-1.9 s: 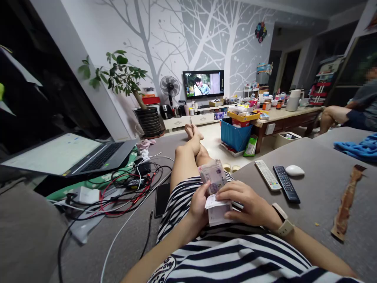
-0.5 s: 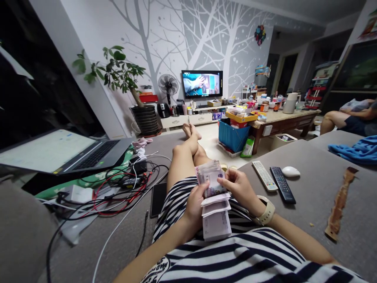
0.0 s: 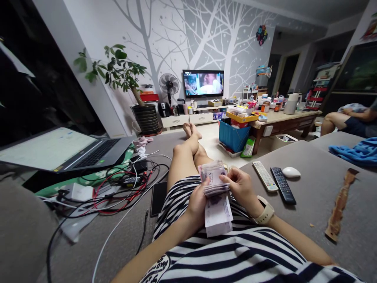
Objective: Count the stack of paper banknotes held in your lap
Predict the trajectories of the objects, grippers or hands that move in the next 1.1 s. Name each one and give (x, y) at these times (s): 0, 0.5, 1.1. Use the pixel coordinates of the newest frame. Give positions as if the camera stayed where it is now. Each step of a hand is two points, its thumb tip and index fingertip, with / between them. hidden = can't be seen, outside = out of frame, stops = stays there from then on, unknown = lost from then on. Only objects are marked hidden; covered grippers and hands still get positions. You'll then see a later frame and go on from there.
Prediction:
right hand: (221, 176)/(229, 184) (222, 177)/(226, 184) (223, 184)/(221, 187)

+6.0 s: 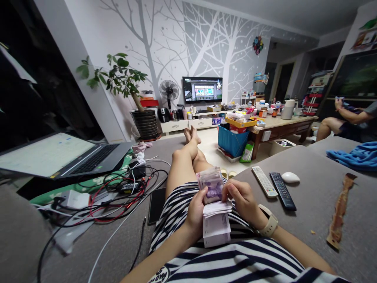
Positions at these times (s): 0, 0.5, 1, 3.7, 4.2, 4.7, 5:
left hand: (208, 183)/(213, 189) (214, 188)/(214, 187) (207, 181)/(214, 188) (210, 187)/(213, 190) (210, 186)/(214, 187) (214, 190)/(215, 189) (208, 186)/(212, 190)
right hand: (226, 185)/(226, 201) (221, 183)/(228, 192) (219, 189)/(224, 196) (221, 186)/(222, 192) (224, 184)/(225, 195) (221, 183)/(229, 193) (222, 184)/(229, 194)

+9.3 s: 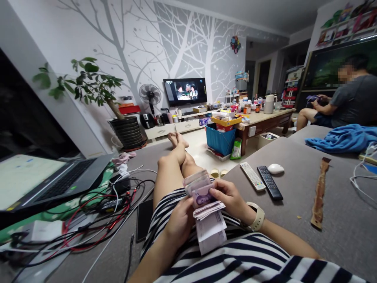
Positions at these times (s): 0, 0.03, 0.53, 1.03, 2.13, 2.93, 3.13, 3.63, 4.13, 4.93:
left hand: (200, 197)/(205, 192) (200, 196)/(205, 191) (202, 194)/(207, 194) (194, 187)/(204, 188) (197, 190)/(204, 191) (193, 187)/(201, 185) (192, 188)/(202, 187) (194, 190)/(202, 196) (195, 190)/(200, 194) (197, 195)/(200, 198)
right hand: (209, 190)/(214, 197) (210, 190)/(214, 197) (211, 187)/(213, 196) (210, 192)/(211, 206) (208, 194)/(214, 202) (209, 193)/(211, 200) (209, 193)/(211, 200) (210, 193)/(211, 200) (206, 196)/(214, 202) (209, 193)/(216, 202)

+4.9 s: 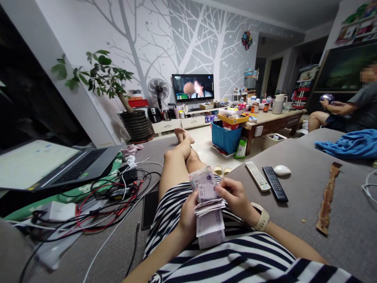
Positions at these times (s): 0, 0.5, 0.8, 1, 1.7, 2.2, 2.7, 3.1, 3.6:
left hand: (204, 189)/(206, 192) (205, 188)/(209, 190) (204, 186)/(209, 188) (203, 184)/(208, 189) (207, 191)/(208, 192) (202, 185)/(208, 187) (202, 184)/(207, 184) (197, 185)/(204, 184) (199, 183)/(209, 187)

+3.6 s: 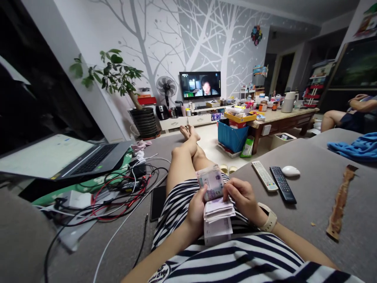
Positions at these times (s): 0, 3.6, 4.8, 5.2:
left hand: (206, 180)/(216, 184) (209, 183)/(213, 181) (208, 180)/(212, 189) (211, 185)/(215, 181)
right hand: (226, 185)/(226, 198) (227, 182)/(222, 191) (227, 185)/(226, 194) (227, 177)/(231, 188)

